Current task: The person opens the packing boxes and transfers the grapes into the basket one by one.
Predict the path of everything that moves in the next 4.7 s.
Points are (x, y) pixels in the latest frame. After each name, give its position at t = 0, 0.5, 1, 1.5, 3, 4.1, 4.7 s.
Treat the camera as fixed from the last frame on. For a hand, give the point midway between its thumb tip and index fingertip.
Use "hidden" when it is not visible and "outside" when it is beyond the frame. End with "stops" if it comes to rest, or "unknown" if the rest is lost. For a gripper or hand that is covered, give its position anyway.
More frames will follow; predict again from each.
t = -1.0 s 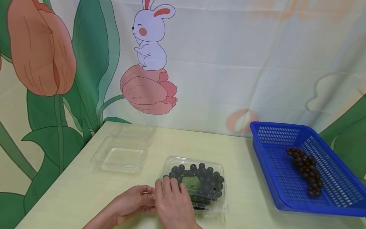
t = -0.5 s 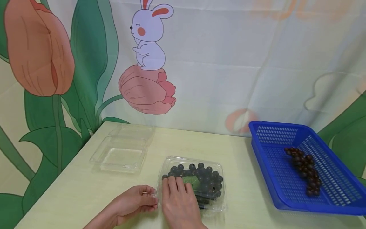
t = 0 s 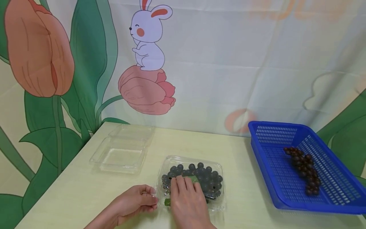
right hand: (172, 177) (177, 179) (179, 180) (182, 181) (193, 185) (201, 188) (205, 188)

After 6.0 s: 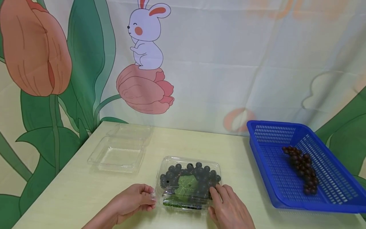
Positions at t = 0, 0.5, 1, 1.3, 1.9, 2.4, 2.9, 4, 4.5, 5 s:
clear plastic clamshell box: (189, 184) (189, 184) (189, 184) (189, 184) (190, 184) (190, 183) (189, 182) (189, 179) (189, 177) (189, 175)
right hand: (204, 189) (206, 191) (208, 189) (207, 188) (212, 186) (210, 183) (210, 172) (209, 153) (210, 143) (212, 135)

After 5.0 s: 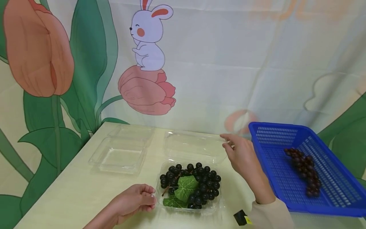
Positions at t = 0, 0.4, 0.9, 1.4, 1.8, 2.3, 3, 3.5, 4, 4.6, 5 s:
right hand: (214, 136) (214, 132) (215, 131) (216, 135) (215, 136) (211, 146) (211, 156) stops

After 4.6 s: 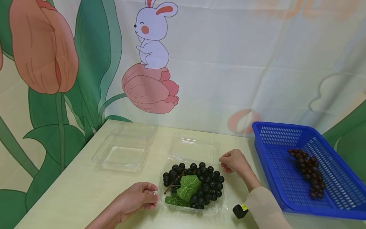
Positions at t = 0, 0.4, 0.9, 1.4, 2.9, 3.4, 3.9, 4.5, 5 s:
left hand: (158, 186) (158, 186) (158, 186) (158, 186) (160, 164) stops
right hand: (212, 156) (212, 156) (212, 156) (212, 156) (212, 156) (212, 156) (213, 152) (214, 149) (208, 148)

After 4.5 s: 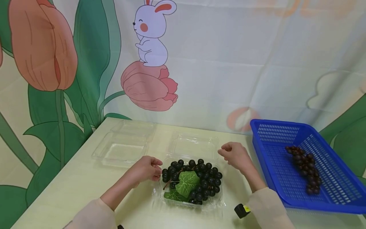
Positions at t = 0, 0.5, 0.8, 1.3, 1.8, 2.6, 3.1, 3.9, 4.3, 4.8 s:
right hand: (212, 146) (207, 145) (203, 146) (192, 149) (181, 157) (170, 166) (165, 170) (163, 177) (166, 176) (167, 178)

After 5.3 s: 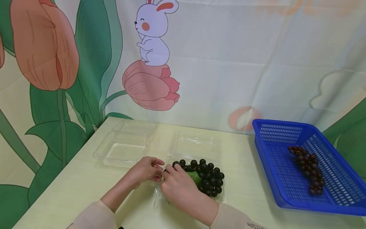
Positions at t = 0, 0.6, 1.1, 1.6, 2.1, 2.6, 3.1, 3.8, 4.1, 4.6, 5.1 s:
black grape bunch with green leaves: (195, 181) (195, 181) (195, 181) (194, 180) (194, 180) (195, 181) (194, 180) (195, 177) (197, 175) (198, 173) (199, 169)
right hand: (168, 180) (166, 179) (170, 175) (171, 171) (173, 167) (175, 167) (175, 165) (182, 154) (185, 150) (188, 148) (193, 142)

